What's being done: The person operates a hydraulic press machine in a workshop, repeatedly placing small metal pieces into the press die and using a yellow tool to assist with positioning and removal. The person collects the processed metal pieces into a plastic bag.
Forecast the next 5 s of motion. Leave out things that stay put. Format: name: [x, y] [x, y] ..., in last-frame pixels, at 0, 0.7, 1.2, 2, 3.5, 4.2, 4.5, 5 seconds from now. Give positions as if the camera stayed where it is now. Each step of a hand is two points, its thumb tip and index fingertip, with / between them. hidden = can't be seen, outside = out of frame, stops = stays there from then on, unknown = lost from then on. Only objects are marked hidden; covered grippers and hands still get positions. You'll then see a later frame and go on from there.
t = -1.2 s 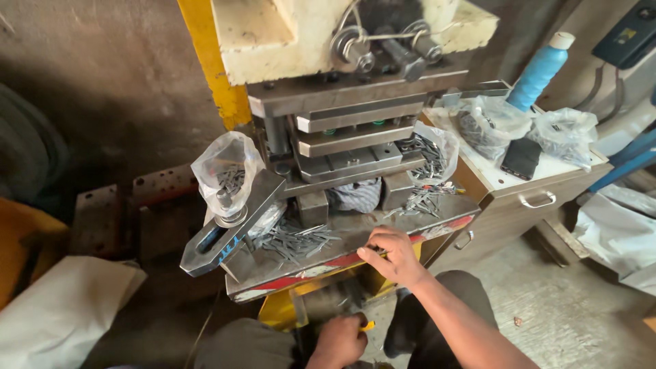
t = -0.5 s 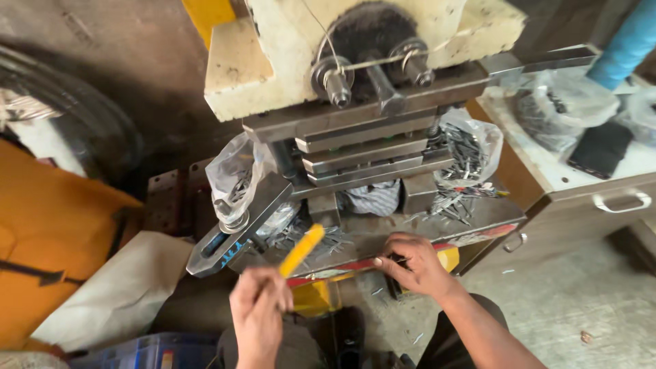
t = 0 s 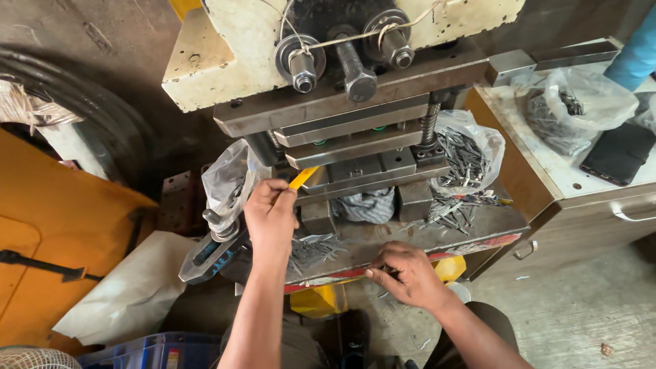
yellow flat tool: [303, 177] [301, 200] [312, 175] [316, 177] [369, 302] stops
left hand: [293, 190]/[290, 187] [288, 224]/[283, 225] [296, 187]/[294, 184] [304, 194]/[299, 197] [364, 308]/[359, 305] [365, 309]/[358, 307] stops
right hand: [368, 272]/[378, 269] [367, 273]/[380, 269] [368, 274]/[376, 269] [371, 274]/[379, 271] [292, 207]/[291, 203] [331, 199]/[333, 175] [323, 191]/[333, 149] [325, 191]/[340, 147]

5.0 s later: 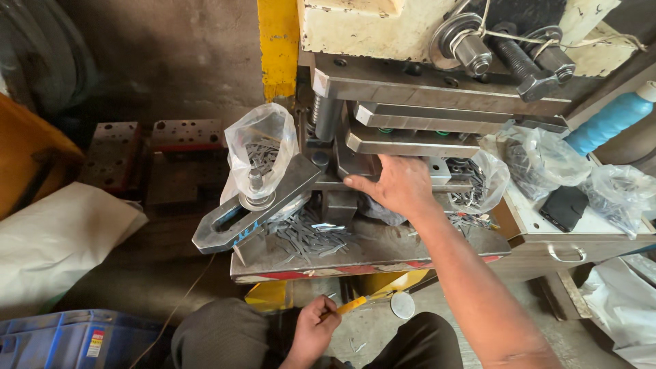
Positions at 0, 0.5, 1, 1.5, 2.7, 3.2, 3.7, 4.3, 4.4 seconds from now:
small thin metal strip: hidden hidden hidden [359, 160] hidden [365, 238] [374, 244] stops
right hand: [347, 182]/[369, 142] [350, 185]/[370, 141] [349, 185]/[358, 151] [368, 173]/[368, 168] [358, 187]/[388, 159] [374, 238]/[375, 231] [383, 241]/[383, 235] [371, 268]/[378, 260] [381, 269]/[387, 263]

